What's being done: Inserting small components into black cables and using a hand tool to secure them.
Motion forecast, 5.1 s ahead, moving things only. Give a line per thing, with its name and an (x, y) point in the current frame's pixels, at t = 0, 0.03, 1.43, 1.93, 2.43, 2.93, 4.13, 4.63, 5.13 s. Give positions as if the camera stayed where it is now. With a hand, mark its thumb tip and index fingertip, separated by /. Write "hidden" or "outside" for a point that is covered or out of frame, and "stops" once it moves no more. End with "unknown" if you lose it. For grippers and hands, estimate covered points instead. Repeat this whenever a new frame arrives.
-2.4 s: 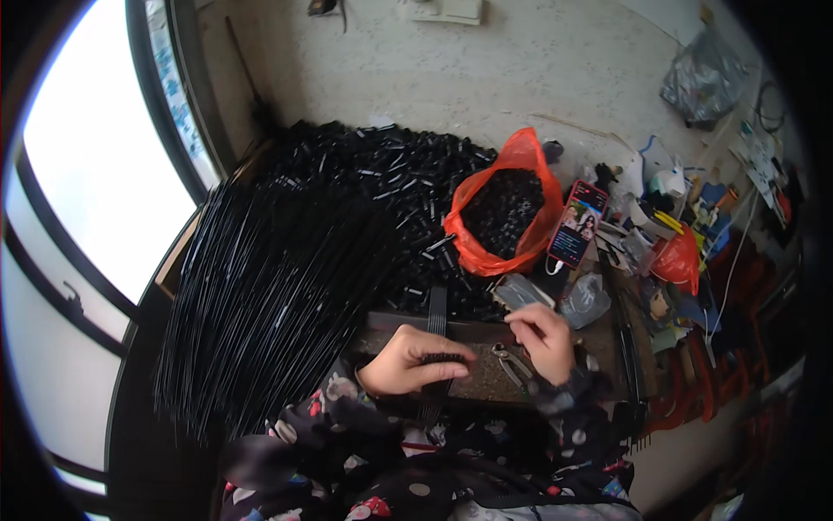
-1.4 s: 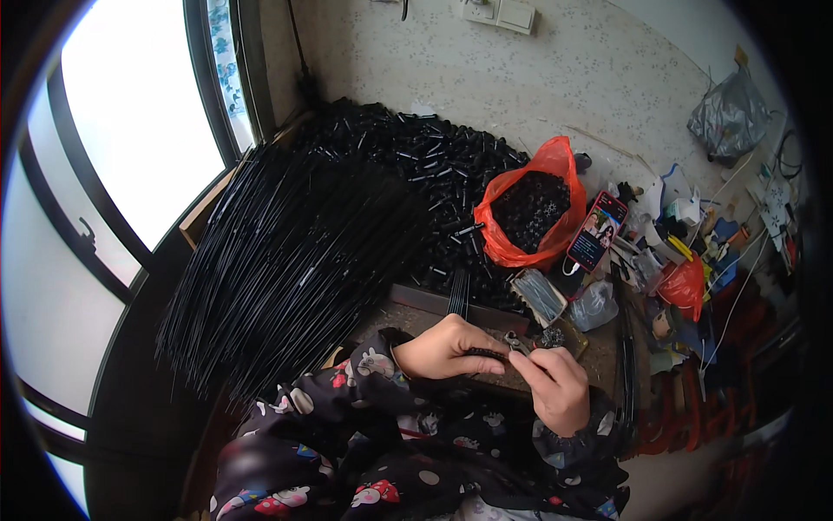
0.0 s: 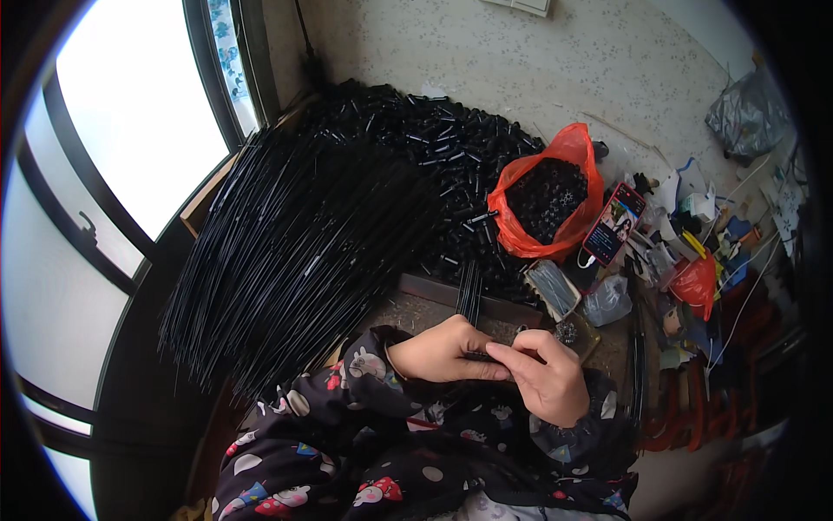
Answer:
bundle of thin black ribs: (467, 319) (469, 319) (455, 334) (453, 336) (455, 336) (455, 336) (458, 335) stops
left hand: (503, 376)/(508, 361) (502, 375)/(506, 360) (436, 397)/(458, 351) (442, 401)/(460, 351) (441, 400)/(460, 350) (443, 403)/(462, 350) (451, 401)/(463, 350) (442, 401)/(466, 350) (444, 400)/(469, 351)
right hand: (516, 363)/(501, 342) (516, 363)/(500, 345) (485, 310)/(481, 312) (497, 306)/(495, 300) (504, 291)/(504, 288) (511, 305)/(506, 300) (496, 299)/(489, 294) (513, 305)/(512, 300) (501, 291)/(501, 283)

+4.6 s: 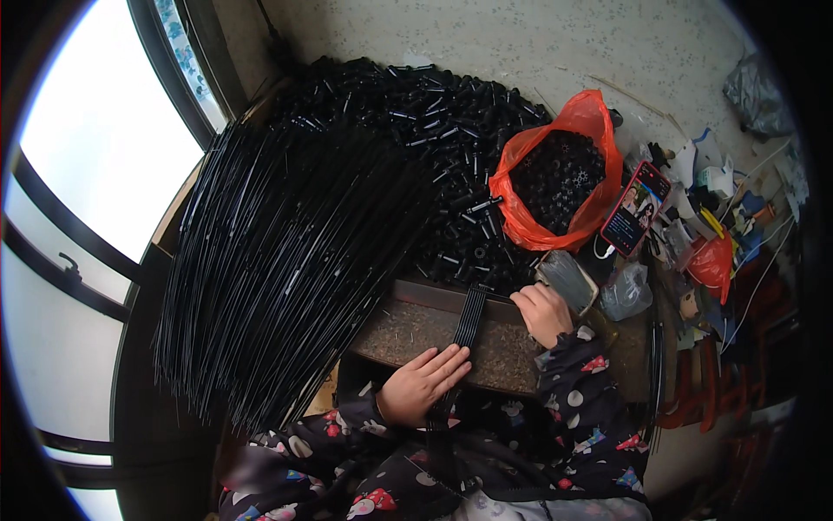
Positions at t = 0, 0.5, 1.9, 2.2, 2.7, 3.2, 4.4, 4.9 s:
bundle of thin black ribs: (462, 345) (466, 345) (462, 356) (462, 357) (463, 356) (463, 356) (489, 415) (479, 374)
thin metal wire: (498, 297) (489, 285) (492, 298) (483, 293) (506, 300) (493, 296) hidden (428, 321)
left hand: (447, 416)/(470, 362) (449, 415)/(473, 363) (452, 421)/(468, 373) (446, 419)/(467, 373) (447, 423)/(469, 373) (450, 420)/(470, 373) (474, 422)/(493, 389) (424, 326)/(440, 340)
right hand: (520, 303)/(518, 299) (505, 289)/(505, 279) (514, 305)/(506, 300) (503, 299)/(495, 294) (533, 310)/(525, 305) (519, 302)/(511, 299) outside (503, 366)/(457, 359)

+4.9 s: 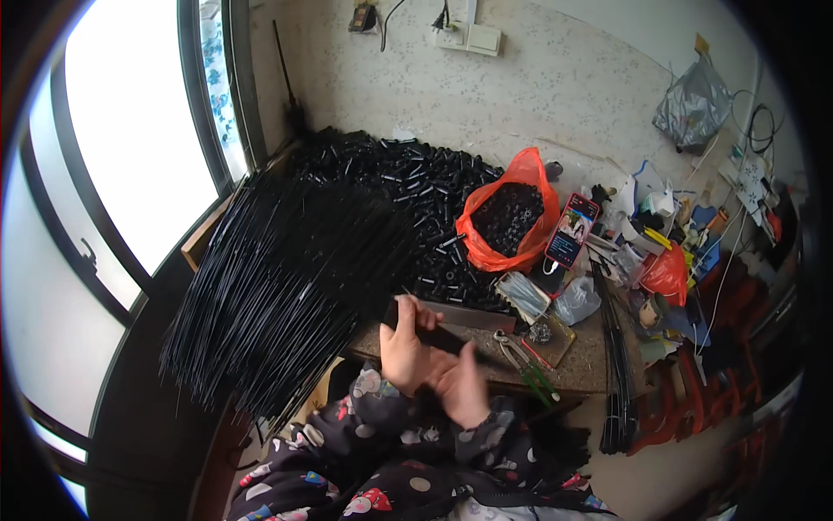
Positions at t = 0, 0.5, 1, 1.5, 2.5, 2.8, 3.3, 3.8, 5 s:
bundle of thin black ribs: (449, 344) (496, 349) (461, 392) (463, 389) (444, 415) (447, 415) (440, 417) (440, 414) (432, 420)
long black plastic sleeve: hidden hidden hidden hidden (427, 334) (399, 340) (407, 365) stops
short black plastic hub: hidden hidden hidden hidden hidden (414, 345) (440, 371) (443, 370) (432, 376)
thin metal wire: (409, 294) (428, 320) (444, 341) (456, 357) (456, 377) (458, 372) (456, 375) (454, 375) (444, 377)
left hand: (406, 297)/(418, 310) (461, 361)/(456, 308) (463, 331)/(489, 299) (433, 230)/(434, 221) (453, 332)/(454, 337) (424, 352)/(421, 349) (430, 376)/(438, 368) (433, 379)/(440, 366) (425, 384)/(427, 378)
right hand: (468, 344)/(432, 343) (485, 348)/(475, 341) (469, 369)/(461, 366) (475, 361)/(468, 360) (454, 380)/(450, 380) (462, 378)/(456, 375) (451, 383)/(457, 377) (450, 382)/(455, 376) (442, 389)/(425, 386)

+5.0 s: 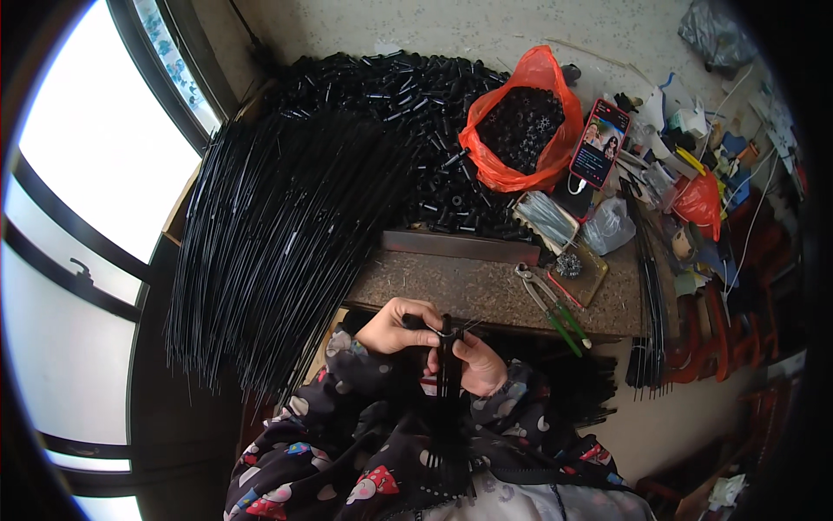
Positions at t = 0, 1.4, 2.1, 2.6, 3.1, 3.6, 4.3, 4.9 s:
bundle of thin black ribs: (449, 380) (448, 381) (456, 390) (453, 394) (461, 433) (468, 374) (440, 363) (452, 335)
long black plastic sleeve: (414, 322) (441, 311) (468, 323) (467, 325) (474, 336) (481, 347) (454, 348) (460, 297)
thin metal wire: (462, 328) (461, 334) (480, 333) (479, 337) hidden hidden hidden hidden
left hand: (439, 340)/(442, 331) (445, 327)/(450, 318) (455, 363)/(463, 330) (462, 363)/(462, 331) (452, 386)/(458, 374) (454, 366)/(471, 336) (446, 384)/(459, 355) (472, 342)/(474, 325)
right hand: (459, 343)/(440, 338) (450, 348)/(446, 347) (471, 351)/(460, 336) (469, 352)/(463, 340) (466, 391)/(453, 376) (473, 372)/(468, 354) (453, 373)/(461, 356) (461, 340)/(475, 331)

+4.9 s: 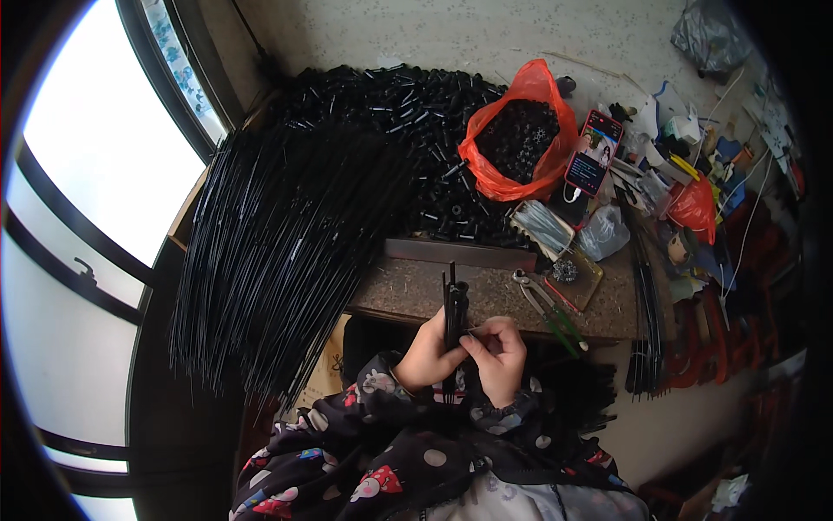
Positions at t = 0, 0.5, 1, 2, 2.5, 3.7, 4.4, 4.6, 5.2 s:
bundle of thin black ribs: (452, 339) (469, 321) (463, 324) (417, 303) (414, 295) (396, 284) (391, 290) (404, 302) (370, 286)
green-handled pincers: (547, 310) (547, 310) (535, 316) (475, 384) (479, 367) (473, 360) (474, 355) (474, 360) (487, 320)
long black plastic sleeve: (459, 302) (484, 305) (481, 303) (428, 278) (438, 269) (414, 247) (393, 263) (409, 278) (380, 272)
left hand: (471, 345)/(473, 328) (481, 337)/(483, 309) (492, 364)/(495, 289) (454, 382)/(451, 272) (458, 370)/(447, 284) (453, 352)/(444, 264) (463, 325)/(442, 279) (456, 320)/(432, 274) (399, 320)/(406, 300)
right hand: (461, 343)/(474, 335) (481, 336)/(498, 336) (544, 348)/(549, 334) (505, 414)/(484, 417) (482, 398)/(483, 360) (483, 395)/(473, 370) (469, 384)/(472, 372) (468, 396)/(471, 382) (536, 362)/(536, 351)

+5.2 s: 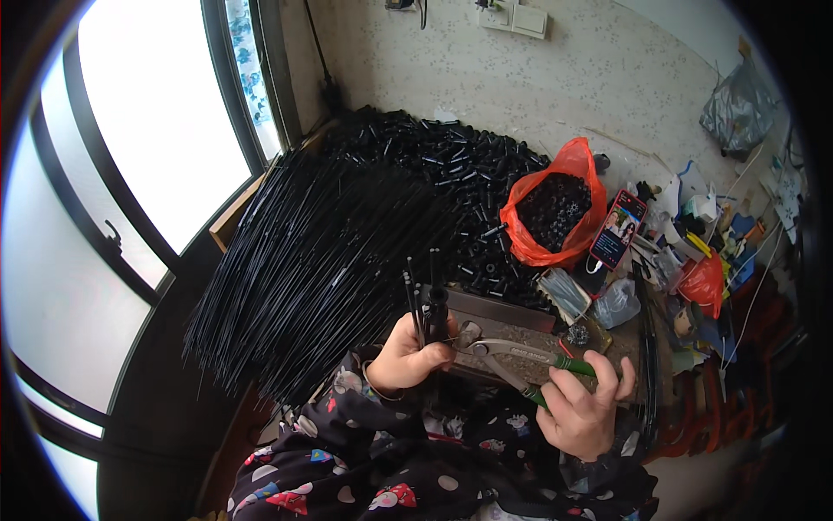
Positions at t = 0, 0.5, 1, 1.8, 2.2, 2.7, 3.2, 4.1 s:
bundle of thin black ribs: (427, 320) (433, 324) (391, 322) (447, 328) (460, 330) (457, 321) (464, 331) (518, 370)
green-handled pincers: (514, 363) (490, 404) (471, 405) (508, 374) (497, 402) (497, 385) (550, 327) (611, 348)
long black plastic sleeve: (437, 310) (452, 316) (415, 323) (462, 318) (476, 314) (460, 318) (468, 328) (536, 361)
left hand: (450, 351)/(453, 337) (449, 354)/(462, 321) (447, 347)/(450, 334) (488, 392)/(478, 318) (504, 372)/(485, 342) (506, 357)/(494, 320) (510, 367)/(505, 323) (548, 406)/(545, 346)
right hand: (548, 405)/(551, 394) (533, 437)/(502, 446) (489, 450)/(478, 448) (536, 384)/(550, 360) (501, 430)/(487, 393) (481, 419)/(481, 419) (576, 346)/(575, 341) (530, 389)/(549, 374)

